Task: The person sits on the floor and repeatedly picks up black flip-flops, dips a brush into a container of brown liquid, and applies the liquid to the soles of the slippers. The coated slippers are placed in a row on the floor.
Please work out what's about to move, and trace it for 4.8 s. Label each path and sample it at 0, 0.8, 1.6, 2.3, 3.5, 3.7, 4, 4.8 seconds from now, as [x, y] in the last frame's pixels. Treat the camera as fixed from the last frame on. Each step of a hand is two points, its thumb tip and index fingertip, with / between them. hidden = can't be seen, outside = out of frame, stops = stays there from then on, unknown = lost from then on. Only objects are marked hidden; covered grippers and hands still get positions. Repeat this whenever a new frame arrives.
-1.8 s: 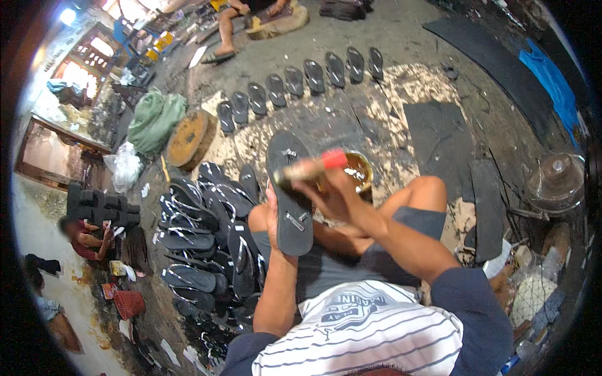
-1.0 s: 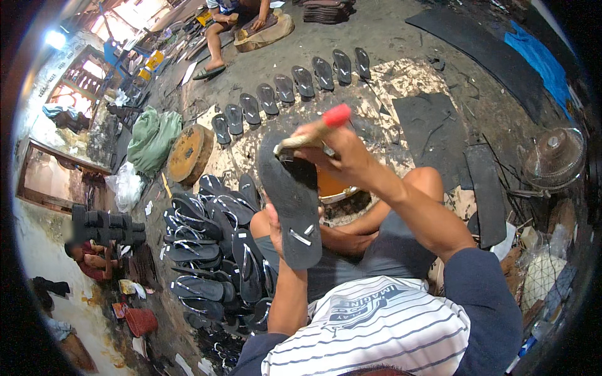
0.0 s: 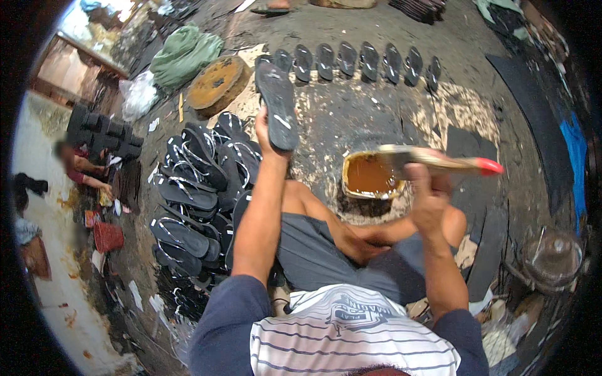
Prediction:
paintbrush with red-tipped handle: [437, 164] [473, 171] [389, 164] [419, 166] [375, 133] [391, 157] [401, 149] [348, 186]
black flip-flop: [277, 103] [268, 108] [259, 109] stops
black flip-flop: hidden hidden [165, 184] [188, 240] [336, 206] [341, 208] [340, 208] [329, 151]
left hand: [262, 107]/[277, 97] [266, 101]/[257, 94] [158, 200]/[152, 188] [178, 244]/[172, 236] [304, 194]/[327, 175] [315, 201]/[330, 177] [309, 208]/[315, 175] [303, 155]/[316, 131]
right hand: [407, 170]/[412, 155] [461, 170]/[460, 174] [383, 173]/[384, 164] [410, 172]/[412, 165] [351, 158]/[360, 137] [365, 181]/[371, 158] [384, 153]/[386, 136] [335, 201]/[342, 181]

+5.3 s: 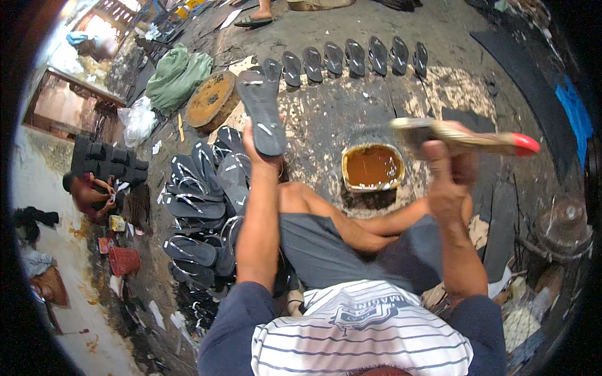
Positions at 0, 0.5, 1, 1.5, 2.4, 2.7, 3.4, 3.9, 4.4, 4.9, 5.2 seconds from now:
paintbrush with red-tipped handle: [463, 140] [487, 159] [454, 136] [387, 156] [383, 114] [367, 177] [375, 148] [339, 113] [474, 143] [476, 152] [444, 140]
black flip-flop: [262, 112] [283, 116] stops
black flip-flop: hidden hidden [209, 170] [218, 174] [329, 191] [333, 191] [321, 170] [335, 169] [274, 101] [307, 105] [307, 105]
left hand: [246, 118]/[264, 108] [274, 115]/[275, 119] [238, 179]/[227, 192] [237, 190]/[228, 190] [287, 195]/[306, 175] [296, 196]/[320, 175] [283, 172]/[310, 148] [298, 155]/[325, 136] [265, 105]/[273, 106] [295, 108]/[290, 109] [249, 167]/[232, 157]
right hand: [427, 144]/[433, 127] [474, 158]/[476, 154] [440, 138]/[438, 140] [384, 164]/[386, 157] [381, 128]/[378, 121] [343, 187]/[346, 169] [343, 169]/[344, 151] [331, 153]/[324, 133] [455, 139]/[458, 132] [462, 150]/[466, 147] [428, 140]/[426, 138]

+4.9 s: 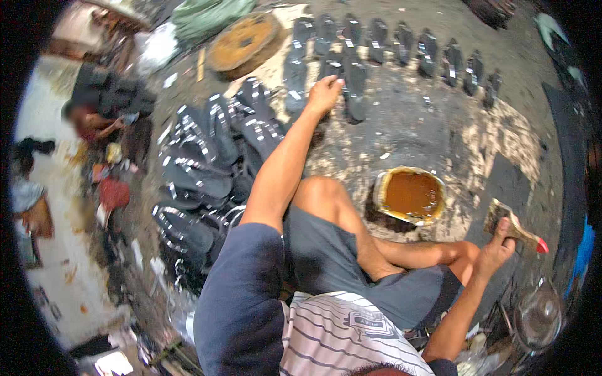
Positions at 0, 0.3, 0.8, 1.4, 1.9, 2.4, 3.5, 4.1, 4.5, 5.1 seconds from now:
paintbrush with red-tipped handle: [514, 227] [494, 204] [447, 184] [428, 203] [465, 200] [374, 293] [502, 257] [492, 197] [423, 178] [464, 171]
black flip-flop: hidden [269, 140] [296, 227] [356, 235] [364, 235] [335, 174] [382, 91] stops
black flip-flop: hidden hidden hidden hidden hidden hidden hidden [238, 225] [255, 227] [348, 226]
left hand: [338, 83]/[332, 81] [266, 139]/[247, 122] [277, 230]/[283, 210] [327, 211]/[371, 215] [322, 227]/[369, 216] [291, 161]/[352, 148] [374, 81]/[373, 92] [237, 231]/[217, 224] [247, 238]/[243, 230] [316, 225]/[337, 198]
right hand: [504, 220]/[506, 213] [480, 197]/[477, 189] [431, 191]/[436, 183] [391, 230]/[403, 206] [454, 207]/[456, 184] [348, 294]/[356, 285] [491, 250]/[495, 240] [480, 195]/[475, 189] [418, 189]/[424, 183] [442, 183]/[439, 171]

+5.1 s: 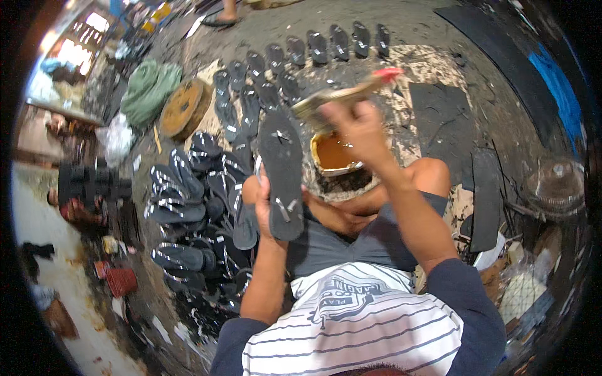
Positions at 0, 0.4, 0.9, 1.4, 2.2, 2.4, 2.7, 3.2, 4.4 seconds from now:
paintbrush with red-tipped handle: [344, 96] [318, 78] [309, 101] [293, 111] [441, 133] [437, 127] [412, 117] [350, 139] [343, 108]
black flip-flop: [281, 176] [308, 183] [281, 165] [291, 149] [304, 93] [318, 83] stops
black flip-flop: hidden hidden hidden hidden hidden [232, 187] [232, 187] [234, 211] [292, 172]
left hand: [258, 184]/[269, 163] [283, 189]/[286, 163] [255, 176]/[264, 148] [260, 143]/[279, 120] [308, 89]/[309, 91] [293, 96]/[286, 90] [231, 189]/[219, 189] [228, 230]/[228, 215] [261, 178]/[291, 160]
right hand: [329, 111]/[330, 109] [304, 108]/[308, 92] [296, 127]/[295, 103] [289, 140]/[286, 122] [427, 138]/[431, 131] [418, 130]/[422, 127] [394, 123]/[395, 121] [354, 142]/[356, 136] [323, 110]/[327, 97]

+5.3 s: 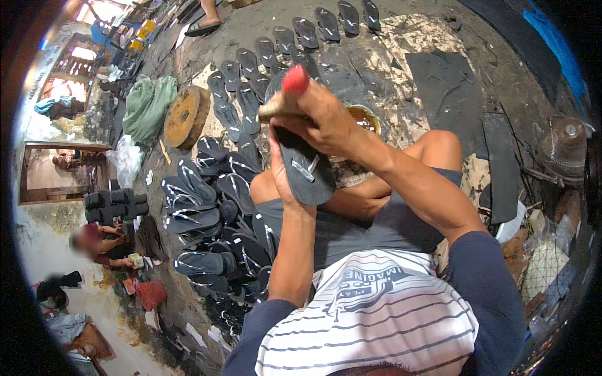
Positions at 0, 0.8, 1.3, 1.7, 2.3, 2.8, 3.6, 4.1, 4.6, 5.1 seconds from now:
paintbrush with red-tipped handle: [283, 100] [470, 114] [432, 92] [357, 108] [404, 79] [320, 130] [321, 204] [341, 155] [484, 120] [447, 94]
black flip-flop: [299, 146] [331, 66] [322, 60] stops
black flip-flop: hidden hidden hidden [223, 197] [244, 180] [306, 167] [262, 142] [301, 108] [352, 57] [354, 56]
left hand: [257, 148]/[276, 122] [321, 65]/[329, 71] [235, 171]/[222, 174] [215, 210]/[214, 203] [251, 203]/[244, 185] [275, 173]/[297, 152] [235, 148]/[260, 122] [275, 104]/[298, 97] [338, 53]/[346, 56] [249, 162]/[237, 172]
right hand: [285, 146]/[277, 131] [448, 116]/[451, 109] [411, 98]/[413, 96] [349, 119]/[353, 113] [387, 95]/[389, 90] [304, 150]/[301, 133] [305, 215]/[297, 200] [329, 174]/[325, 151] [460, 122]/[463, 112] [426, 96]/[427, 92]

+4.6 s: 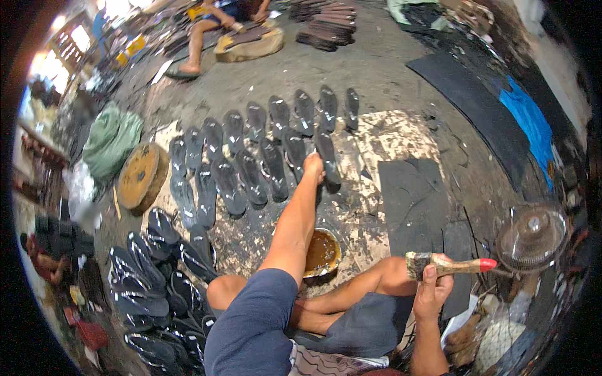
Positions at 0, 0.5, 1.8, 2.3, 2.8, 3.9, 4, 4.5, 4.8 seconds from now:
paintbrush with red-tipped handle: [450, 266] [419, 232] [292, 312] [319, 246] [275, 316] [450, 260] [434, 257] [315, 239] [340, 234]
black flip-flop: [197, 262] [197, 262] [269, 303] [270, 318] [252, 282] [351, 161] stops
black flip-flop: [201, 242] [201, 242] [201, 242] [201, 242] [201, 242] [201, 242] [201, 242] [190, 299] [216, 317]
left hand: [313, 149]/[320, 153] [203, 250]/[190, 255] [244, 295]/[256, 275] [241, 314]/[245, 285] [225, 275]/[240, 249] [228, 201]/[218, 195] [206, 240]/[183, 235] [188, 307]/[170, 284] [222, 326]/[214, 310]
right hand: [425, 268]/[431, 255] [397, 235]/[399, 224] [279, 315]/[275, 305] [289, 271]/[290, 248] [268, 324]/[263, 314] [435, 262]/[437, 248] [419, 258]/[420, 243] [315, 250]/[319, 242] [340, 241]/[339, 231]

